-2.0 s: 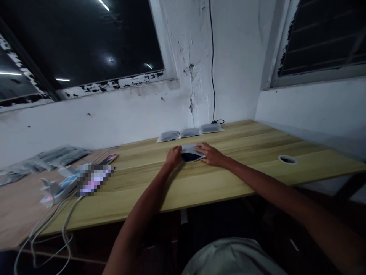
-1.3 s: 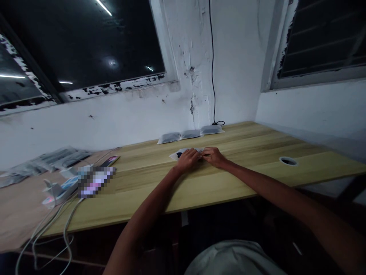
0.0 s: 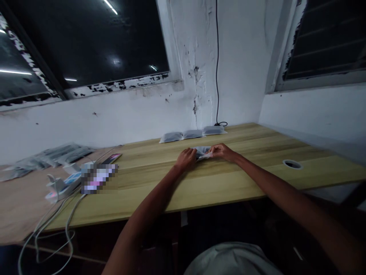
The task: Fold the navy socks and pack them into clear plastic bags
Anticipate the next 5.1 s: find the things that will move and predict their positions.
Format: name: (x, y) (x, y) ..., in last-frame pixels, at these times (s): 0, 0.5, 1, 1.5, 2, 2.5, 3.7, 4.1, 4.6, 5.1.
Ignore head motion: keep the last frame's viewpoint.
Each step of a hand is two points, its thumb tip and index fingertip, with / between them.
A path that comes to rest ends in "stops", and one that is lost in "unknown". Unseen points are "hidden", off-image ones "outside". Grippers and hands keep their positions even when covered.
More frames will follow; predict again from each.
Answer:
translucent plastic bag: (202, 152) (191, 153) (203, 146) (199, 149) (204, 149) (198, 149) (197, 149) (198, 149) (198, 149) (195, 148)
navy fabric garment: (202, 153) (191, 154) (202, 146) (199, 150) (203, 149) (198, 151) (196, 152) (197, 152) (197, 154) (191, 152)
left hand: (194, 157)/(195, 155) (205, 164)/(205, 159) (191, 152)/(191, 153) (191, 161)/(193, 161) (197, 164)/(198, 167) (183, 158)/(183, 157) (184, 159)/(185, 160) (185, 159)/(186, 160) (183, 155)/(184, 155) (182, 154)/(185, 153)
right hand: (210, 156)/(212, 156) (207, 157)/(206, 159) (214, 147)/(214, 149) (207, 159)/(206, 156) (203, 162)/(202, 163) (217, 151)/(216, 151) outside/(198, 274) (194, 270)/(191, 262) (186, 178)/(178, 178) (192, 154)/(190, 150)

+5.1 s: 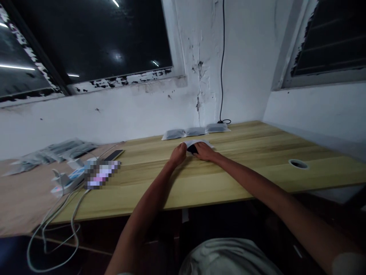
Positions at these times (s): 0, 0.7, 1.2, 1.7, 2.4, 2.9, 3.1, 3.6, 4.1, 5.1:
translucent plastic bag: (198, 145) (180, 148) stops
navy fabric garment: (193, 149) (206, 155) (206, 163) (208, 159) (208, 160) (212, 160) (212, 170) (206, 167) (209, 172) (209, 174)
left hand: (184, 151)/(187, 150) (164, 151)/(166, 149) (201, 156)/(198, 146) (205, 169)/(205, 161) (185, 157)/(181, 152) (186, 159)/(184, 159) (184, 163)/(186, 167) (192, 164)/(186, 157) (197, 185)/(203, 172) (172, 163)/(174, 162)
right hand: (195, 152)/(193, 148) (204, 147)/(204, 150) (209, 155)/(209, 152) (202, 167)/(197, 157) (233, 153)/(227, 148) (234, 153)/(230, 151) (233, 153)/(225, 150) (222, 163)/(217, 151) (228, 160)/(221, 150) (235, 150)/(231, 151)

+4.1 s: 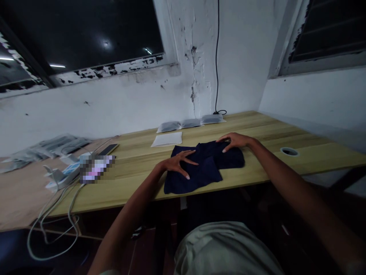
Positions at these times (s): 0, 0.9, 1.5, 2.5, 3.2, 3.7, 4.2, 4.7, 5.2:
translucent plastic bag: (168, 139) (168, 139) (168, 139) (168, 139) (175, 139) (208, 144) (204, 142) (195, 145) (190, 141)
navy fabric garment: (203, 163) (202, 165) (204, 157) (207, 153) (220, 125) (193, 159) (204, 150) (196, 149) (192, 142)
left hand: (191, 176)/(197, 163) (164, 156)/(168, 155) (175, 158)/(173, 155) (201, 166)/(206, 160) (168, 148)/(168, 146) (194, 152)/(197, 145) (203, 156)/(207, 145) (188, 149)/(188, 151) (185, 154)/(191, 150)
right hand: (222, 151)/(215, 141) (228, 140)/(225, 142) (226, 142)/(225, 140) (205, 154)/(206, 148) (221, 127)/(221, 123) (202, 161)/(191, 162) (205, 151)/(201, 150) (208, 150)/(199, 144) (205, 147)/(204, 147)

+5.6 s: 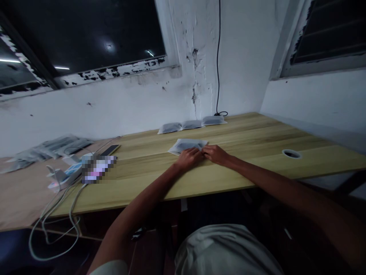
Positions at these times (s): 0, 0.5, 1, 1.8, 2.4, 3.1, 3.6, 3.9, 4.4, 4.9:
translucent plastic bag: (189, 146) (199, 139) (199, 141) (199, 141) (202, 142) (199, 144) (200, 143) (202, 142) (201, 143) (187, 145)
navy fabric garment: (189, 146) (199, 139) (199, 141) (199, 141) (202, 142) (198, 145) (196, 149) (199, 150) (201, 150) (207, 143)
left hand: (202, 157)/(201, 155) (187, 146)/(186, 148) (181, 153)/(177, 145) (187, 152)/(187, 153) (199, 157)/(197, 159) (186, 149)/(184, 150) (188, 148)/(188, 148) (193, 149)/(193, 150) (193, 152)/(195, 153) (177, 146)/(181, 145)
right hand: (203, 153)/(204, 156) (211, 139)/(213, 141) unknown

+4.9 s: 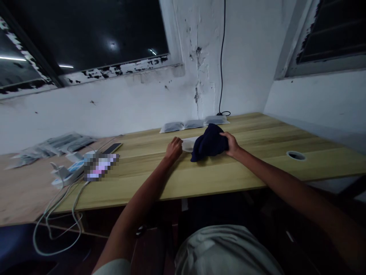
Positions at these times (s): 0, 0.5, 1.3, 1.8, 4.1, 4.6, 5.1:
translucent plastic bag: (189, 144) (175, 138) stops
navy fabric garment: (210, 143) (211, 145) (212, 144) (202, 148) (206, 155) (205, 156) (203, 144)
left hand: (179, 145)/(183, 144) (194, 148)/(197, 145) (201, 156)/(204, 155) (197, 154)/(190, 157) unknown
right hand: (219, 133)/(216, 134) (219, 136)/(218, 136) (226, 137)/(225, 133) (208, 146)/(206, 140) (220, 150)/(215, 144) (233, 147)/(227, 146) (230, 147)/(221, 143)

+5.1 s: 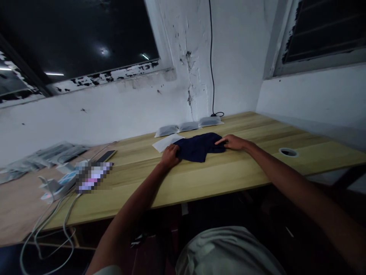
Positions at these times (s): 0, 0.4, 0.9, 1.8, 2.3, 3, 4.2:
navy fabric garment: (198, 147) (194, 146) (194, 149) (196, 155) (195, 153) (190, 155) (198, 158)
left hand: (179, 156)/(181, 151) (167, 147)/(168, 142) (172, 164)/(178, 155) (173, 152)/(169, 151) (173, 155)/(165, 159) (173, 150)/(172, 149) (202, 178)/(208, 164)
right hand: (225, 147)/(216, 144) (220, 147)/(214, 145) (219, 146)/(217, 145) (217, 141)/(218, 142) unknown

